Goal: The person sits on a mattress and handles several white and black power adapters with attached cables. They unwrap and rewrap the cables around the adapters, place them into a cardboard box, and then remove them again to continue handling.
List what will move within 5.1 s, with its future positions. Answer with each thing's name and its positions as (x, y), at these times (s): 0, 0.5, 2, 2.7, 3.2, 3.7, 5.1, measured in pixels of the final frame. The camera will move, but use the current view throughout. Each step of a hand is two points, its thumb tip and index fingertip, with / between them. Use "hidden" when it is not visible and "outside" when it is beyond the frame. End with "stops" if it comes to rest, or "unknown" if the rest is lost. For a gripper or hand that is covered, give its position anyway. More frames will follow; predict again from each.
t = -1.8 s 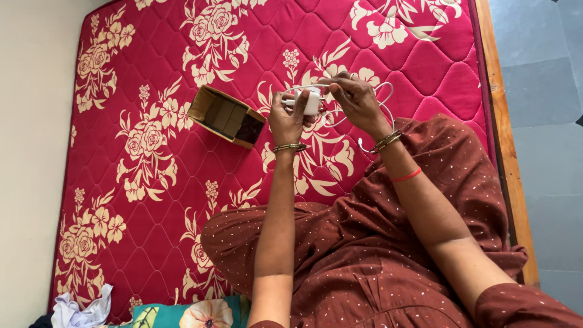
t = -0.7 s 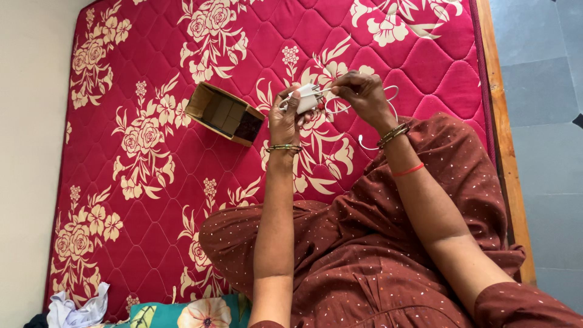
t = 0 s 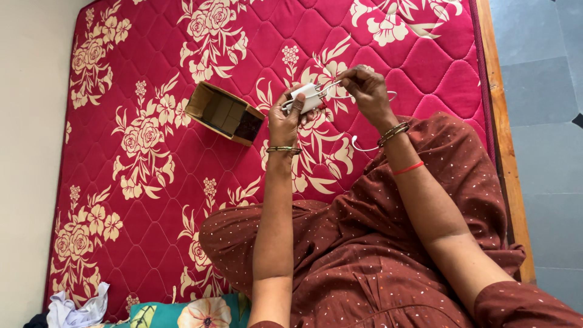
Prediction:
white power adapter with cable: (306, 97) (306, 98) (303, 96) (317, 109) (321, 117) (315, 102) (252, 77)
left hand: (301, 95)/(304, 86) (301, 94)/(303, 87) (306, 97)/(298, 85) (320, 115)/(314, 99) (320, 121)/(323, 108) (312, 105)/(314, 92) (249, 84)/(248, 74)
right hand: (341, 81)/(339, 79) (340, 85)/(341, 84) (314, 109)/(313, 112) (335, 98)/(335, 95) (332, 99)/(328, 98) (326, 111)/(321, 114) (328, 96)/(322, 96)

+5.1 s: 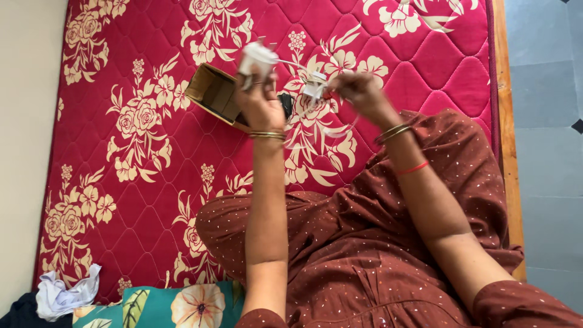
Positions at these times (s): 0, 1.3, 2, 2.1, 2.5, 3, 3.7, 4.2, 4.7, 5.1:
white power adapter with cable: (258, 61) (299, 71) (320, 80) (321, 82) (338, 104) (329, 93) (303, 90) (328, 105) (324, 99) (310, 93)
left hand: (254, 67)/(253, 58) (297, 72)/(293, 60) (329, 83)/(318, 66) (328, 86)/(316, 70) (339, 110)/(335, 95) (328, 94)/(330, 83) (307, 87)/(295, 81) (330, 108)/(327, 94) (323, 100)/(322, 90) (315, 92)/(305, 86)
right hand: (334, 85)/(328, 85) (324, 88)/(317, 90) (341, 95)/(337, 92) (343, 94)/(339, 90) (352, 78)/(353, 76) (337, 79)/(332, 78) (325, 104)/(326, 105) (338, 86)/(341, 83) (330, 91)/(325, 90) (323, 106)/(320, 110)

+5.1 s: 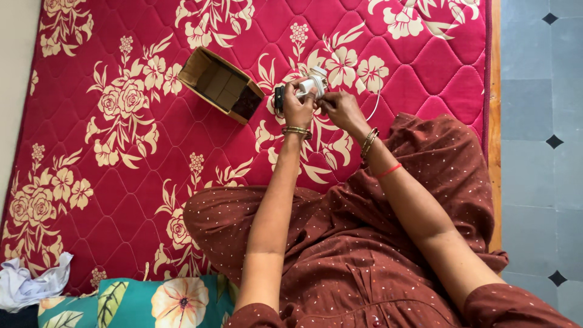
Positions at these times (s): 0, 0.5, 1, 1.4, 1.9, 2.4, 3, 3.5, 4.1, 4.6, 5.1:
white power adapter with cable: (311, 87) (319, 98) (333, 103) (317, 89) (311, 90) (331, 109) (321, 86) (310, 86) (321, 95) (318, 94) (328, 108)
left hand: (315, 87)/(305, 80) (322, 102)/(313, 88) (333, 106)/(333, 94) (319, 90)/(312, 82) (317, 91)/(302, 84) (330, 111)/(329, 101) (320, 89)/(314, 77) (310, 85)/(301, 82) (320, 95)/(319, 94) (324, 99)/(308, 89) (320, 112)/(321, 104)
right hand: (322, 103)/(319, 106) (339, 89)/(338, 89) (340, 84)/(338, 84) (325, 98)/(321, 103) (328, 109)/(327, 110) (348, 83)/(346, 80) (335, 95)/(330, 91) (323, 101)/(322, 101) (326, 94)/(335, 71) (325, 97)/(323, 82) (334, 104)/(332, 96)

